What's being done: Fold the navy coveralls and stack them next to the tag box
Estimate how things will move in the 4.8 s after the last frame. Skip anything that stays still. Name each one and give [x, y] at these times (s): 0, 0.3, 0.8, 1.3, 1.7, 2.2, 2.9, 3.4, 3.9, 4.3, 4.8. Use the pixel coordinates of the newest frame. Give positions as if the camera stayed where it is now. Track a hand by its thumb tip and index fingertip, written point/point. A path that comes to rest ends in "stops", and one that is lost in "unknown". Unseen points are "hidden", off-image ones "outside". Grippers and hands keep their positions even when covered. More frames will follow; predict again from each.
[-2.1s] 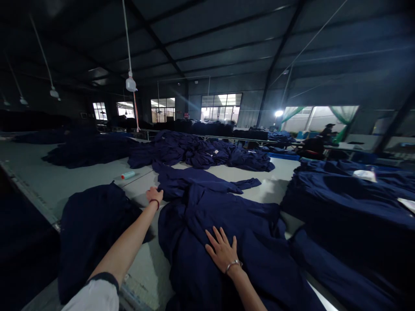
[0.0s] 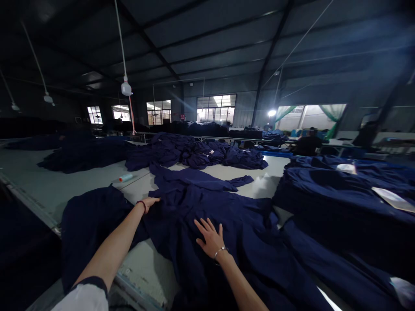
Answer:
navy coveralls: hidden [216, 237] [220, 241] [223, 244] [221, 246] [222, 250] [223, 251] [220, 250] [221, 250] [221, 247] [221, 247]
right hand: [201, 241]/[195, 222] [197, 240]/[191, 229] [212, 206]/[215, 199] [221, 217]/[233, 214] [232, 221]/[231, 217] [250, 222]/[258, 222] [260, 228]/[265, 223] [269, 238]/[269, 229] [234, 238]/[236, 225] [237, 240]/[240, 226] [238, 236]/[242, 225]

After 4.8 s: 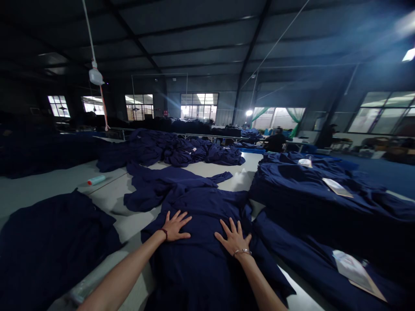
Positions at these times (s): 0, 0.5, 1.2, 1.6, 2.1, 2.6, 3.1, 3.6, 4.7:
right hand: [216, 232]/[221, 220] [215, 213]/[219, 205] [217, 225]/[220, 214] [215, 233]/[219, 223] [218, 213]/[223, 207] [230, 205]/[234, 203] [225, 198]/[224, 196] [227, 198]/[227, 196] [196, 227]/[194, 217]

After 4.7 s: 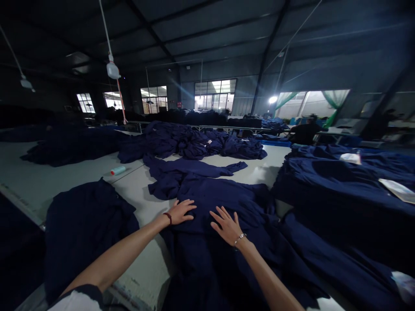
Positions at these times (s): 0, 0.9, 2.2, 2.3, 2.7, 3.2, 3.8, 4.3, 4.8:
navy coveralls: [217, 238] [221, 231] [219, 246] stops
left hand: [192, 218]/[196, 208] [168, 229]/[176, 229] [243, 255]/[251, 244] [240, 256]/[249, 247] [262, 238]/[272, 237] [269, 235]/[272, 228] [224, 234]/[229, 222] [218, 234]/[218, 219] [208, 251]/[217, 239]
right hand: [213, 223]/[210, 213] [178, 209]/[175, 205] [253, 248]/[258, 236] [252, 253]/[258, 240] [256, 251]/[267, 242] [254, 247]/[267, 240] [241, 248]/[243, 234] [234, 242]/[238, 228] [240, 264]/[236, 244]

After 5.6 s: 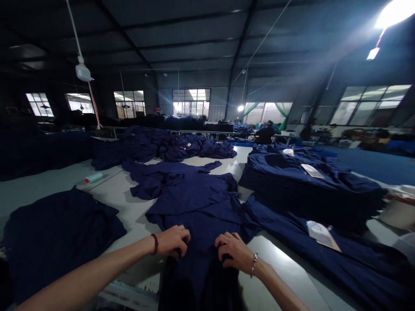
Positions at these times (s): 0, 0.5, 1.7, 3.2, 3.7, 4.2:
navy coveralls: [198, 229] [199, 211] stops
paper hang tag bundle: hidden [200, 215] [199, 222] [202, 227] [207, 234] [210, 223]
left hand: [182, 265]/[183, 260] [190, 218]/[187, 222] [178, 215]/[182, 213] [200, 236]/[205, 223] [201, 232]/[212, 227] [205, 218]/[209, 217]
right hand: [221, 266]/[221, 264] [227, 219]/[226, 225] [226, 221]/[225, 217] [218, 228]/[211, 221] stops

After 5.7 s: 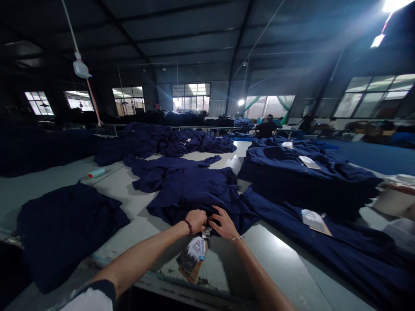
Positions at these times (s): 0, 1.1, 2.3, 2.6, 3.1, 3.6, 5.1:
left hand: [204, 228]/[203, 225] [195, 221]/[200, 221] [184, 233]/[196, 224] [198, 207]/[200, 208] [204, 226]/[207, 208] [196, 209]/[199, 208] [203, 218]/[206, 212]
right hand: [210, 222]/[208, 222] [212, 231]/[206, 222] [222, 234]/[217, 233] [209, 209]/[205, 209] [205, 225]/[206, 208] [215, 219]/[212, 209] [208, 215]/[207, 207]

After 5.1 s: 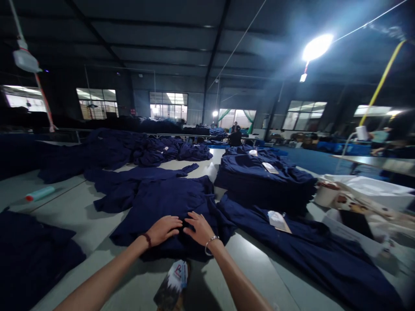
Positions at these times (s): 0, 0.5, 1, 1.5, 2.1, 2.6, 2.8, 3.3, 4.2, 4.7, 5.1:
navy coveralls: [170, 214] [170, 214] [170, 214] [170, 214] [170, 214] [170, 214] [170, 214] [171, 223] stops
left hand: [179, 235]/[183, 228] [180, 245]/[186, 225] [172, 245]/[178, 228] [164, 250]/[170, 231] unknown

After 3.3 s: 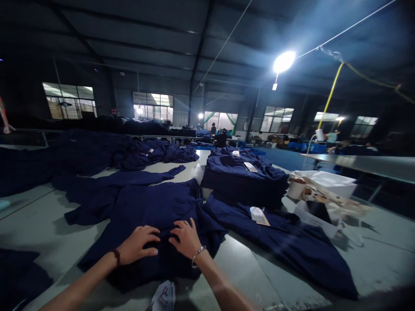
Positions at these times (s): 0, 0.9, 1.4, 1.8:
left hand: [158, 252]/[161, 246] [161, 256]/[167, 245] [142, 280]/[157, 262] [144, 265]/[155, 257]
right hand: [168, 241]/[168, 235] [171, 245]/[168, 231] [182, 270]/[172, 253] [185, 260]/[175, 248]

